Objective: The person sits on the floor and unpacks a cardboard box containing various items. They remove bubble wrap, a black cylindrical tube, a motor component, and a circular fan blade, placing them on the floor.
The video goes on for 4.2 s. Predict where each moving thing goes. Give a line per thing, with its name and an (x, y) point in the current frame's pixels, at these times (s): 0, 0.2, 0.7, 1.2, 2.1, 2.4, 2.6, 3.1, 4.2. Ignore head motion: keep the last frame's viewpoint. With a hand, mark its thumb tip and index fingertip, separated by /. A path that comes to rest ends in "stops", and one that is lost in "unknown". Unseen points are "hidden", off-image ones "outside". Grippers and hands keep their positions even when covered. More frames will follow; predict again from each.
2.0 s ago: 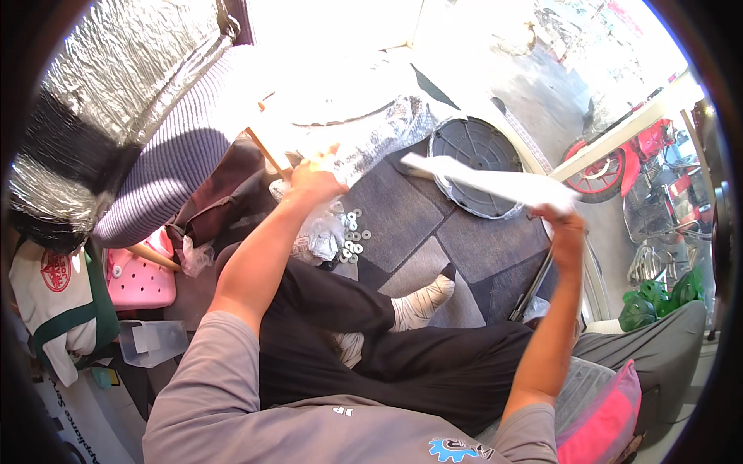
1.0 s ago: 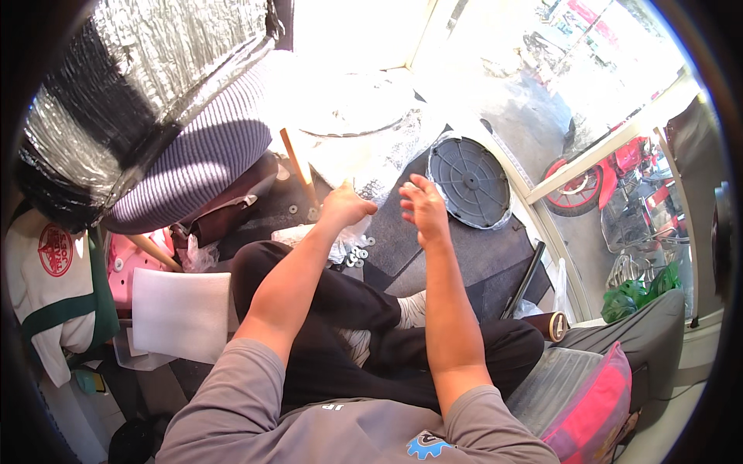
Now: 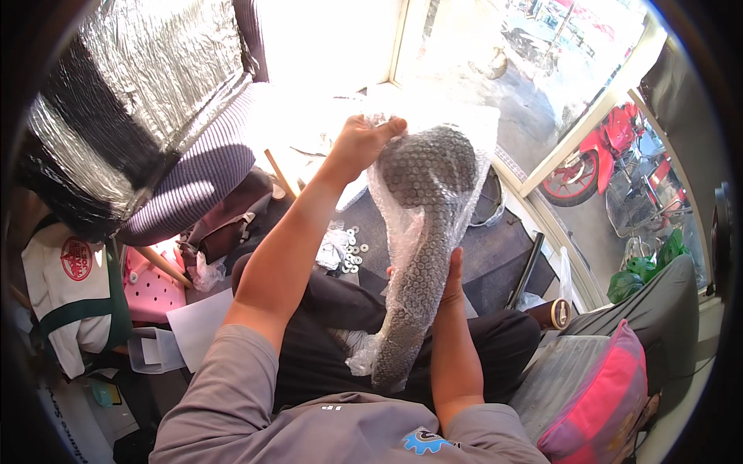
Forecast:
bubble-wrapped fan motor with long neck: (423, 238) (408, 233) (418, 224) (471, 237) (441, 252) (416, 250) (397, 249) (465, 191) (497, 181)
left hand: (401, 118)/(398, 131) (414, 102)/(404, 117) (439, 45)/(427, 38) (445, 265)/(432, 253) (386, 283)/(390, 270) (403, 294)/(397, 266) (407, 276)/(398, 244) (443, 268)/(434, 233) (437, 315)/(434, 287)
right hand: (467, 250)/(408, 232) (460, 239)/(411, 221) (457, 199)/(418, 181) (510, 219)/(485, 196) (472, 226)/(455, 216) (439, 229)/(425, 222) (418, 230)/(415, 217) (466, 239)/(491, 207) (393, 161)/(392, 169)

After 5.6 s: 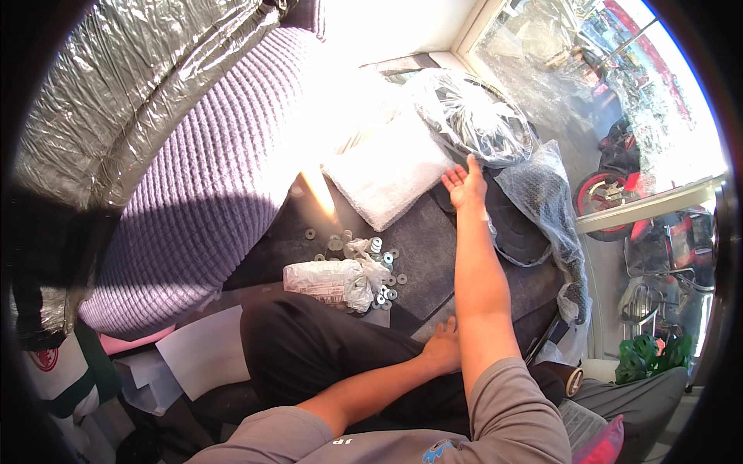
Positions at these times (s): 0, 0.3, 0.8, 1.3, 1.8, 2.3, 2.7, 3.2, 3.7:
flat rectangular bubble-wrapped package: (387, 172) (384, 171) (437, 182) (540, 145) (501, 230) (470, 279) (453, 292) (440, 280) (507, 235)
left hand: (470, 355)/(473, 328) (474, 351)/(479, 331) (469, 355)/(471, 327) (464, 360)/(470, 325) (466, 355)/(470, 321) (452, 254)/(446, 235) (451, 251)/(457, 238) (431, 254)/(412, 229) (425, 242)/(419, 235)
right hand: (469, 157)/(464, 163) (404, 174)/(409, 180) (469, 182)/(480, 168) (541, 182)/(523, 163) (540, 215)/(545, 203) (494, 245)/(497, 229) (463, 270)/(471, 246) (458, 274)/(472, 267) (517, 256)/(517, 242)

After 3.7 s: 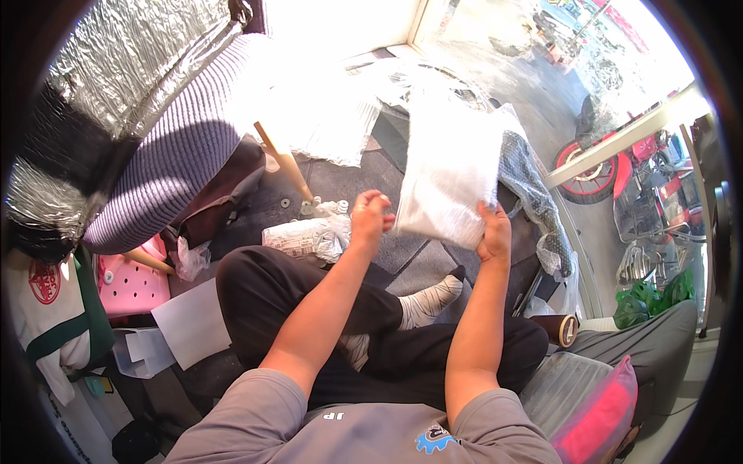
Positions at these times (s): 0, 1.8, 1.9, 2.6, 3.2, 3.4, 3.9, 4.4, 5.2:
bubble-wrapped fan motor with long neck: (532, 188) (532, 188) (532, 188) (518, 190) (520, 176) (498, 186) (448, 205) (450, 214) (453, 212)
flat rectangular bubble-wrapped package: (450, 172) hidden hidden (438, 87) stops
left hand: (387, 200)/(382, 197) (231, 251)/(246, 246) (252, 271)/(261, 270) (466, 256)/(460, 258) (270, 319)/(263, 322) (373, 256)/(370, 258) (431, 250)/(441, 218) (439, 251)/(434, 240) (447, 245)/(441, 237)
right hand: (476, 202)/(476, 190) (568, 250)/(561, 247) (572, 242)/(566, 239) (535, 240)/(555, 226) (527, 213)/(520, 218) (506, 210)/(495, 220) (466, 249)/(468, 248) (640, 431)/(686, 384) unknown

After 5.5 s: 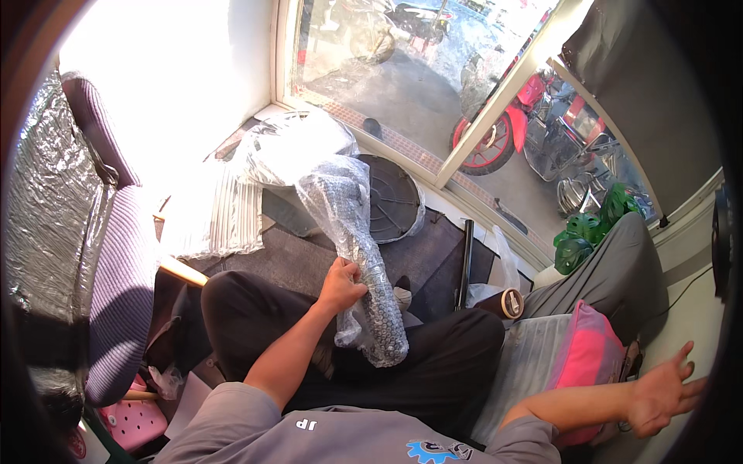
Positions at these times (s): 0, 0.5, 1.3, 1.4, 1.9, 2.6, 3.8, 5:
bubble-wrapped fan motor with long neck: (358, 249) (360, 243) (370, 235) (373, 234) (371, 234) (372, 228) (362, 213) (361, 234)
left hand: (362, 286)/(354, 281) (364, 280)/(355, 275) (383, 270)/(375, 261) (384, 267)/(374, 257) (380, 264)/(381, 257) (380, 262)/(380, 259) (296, 192)/(312, 189) (320, 190)/(302, 182)

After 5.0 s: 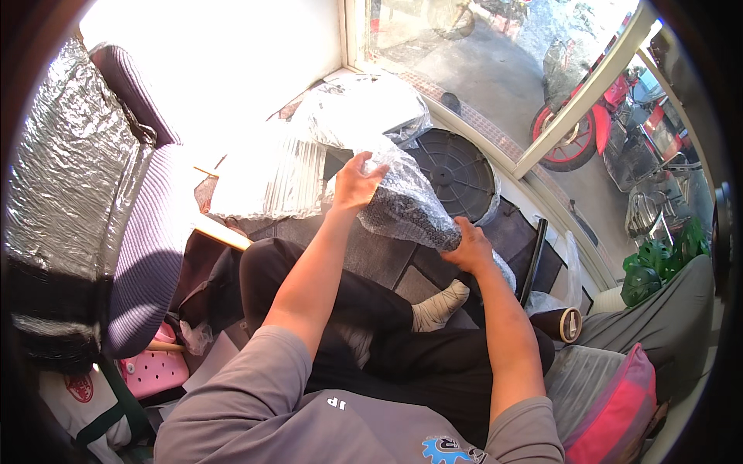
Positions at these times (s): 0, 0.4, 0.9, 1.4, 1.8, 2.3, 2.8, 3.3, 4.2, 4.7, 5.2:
bubble-wrapped fan motor with long neck: (427, 220) (430, 220) (427, 218) (426, 215) (424, 215) (426, 215) (429, 219) (437, 236) (445, 233) (421, 218) (417, 257)
black-handled scissors: hidden hidden hidden hidden hidden hidden hidden (514, 381) (521, 283) (579, 273) (515, 270)
left hand: (387, 166)/(369, 154) (385, 162)/(371, 154) (386, 159)/(374, 158) (373, 155)/(371, 152) (373, 154)/(372, 153) (379, 151)/(374, 143) unknown
right hand: (445, 254)/(457, 221) (442, 253)/(455, 218) (441, 253)/(454, 218) (441, 251)/(454, 216) (440, 252)/(455, 217) (441, 251)/(454, 216) (445, 257)/(464, 219) (539, 297)/(522, 290) (505, 306)/(508, 286) (551, 289)/(566, 270) (497, 291)/(502, 273)

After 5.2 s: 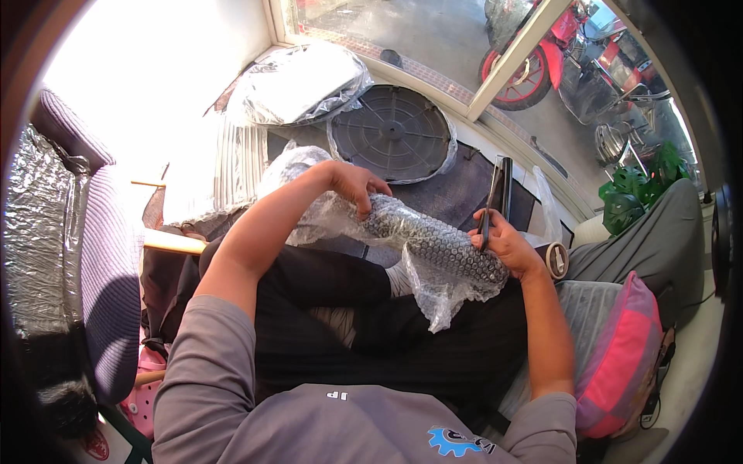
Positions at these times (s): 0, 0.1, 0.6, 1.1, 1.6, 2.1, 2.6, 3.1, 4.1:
bubble-wrapped fan motor with long neck: (381, 218) (377, 215) (366, 221) (352, 238) (350, 236) (348, 233) (342, 236) (341, 240) (333, 231)
black-handled scissors: (488, 212) (482, 219) (476, 215) (433, 267) (416, 297) (396, 279) (389, 276) (443, 261) (470, 220)
left hand: (365, 215)/(385, 201) (371, 202)/(384, 184) (376, 255)/(371, 245) (362, 262)/(360, 258) (361, 257)/(360, 255) (359, 254)/(356, 252) (355, 256)/(350, 253) (356, 281)/(352, 276) (362, 297)/(357, 281)
right hand: (473, 238)/(473, 218) (466, 245)/(464, 233) (460, 245)/(466, 225) (434, 301)/(430, 284) (427, 320)/(426, 325) (409, 302)/(406, 303) (397, 300)/(397, 297) (460, 288)/(449, 276) (451, 227)/(461, 227)

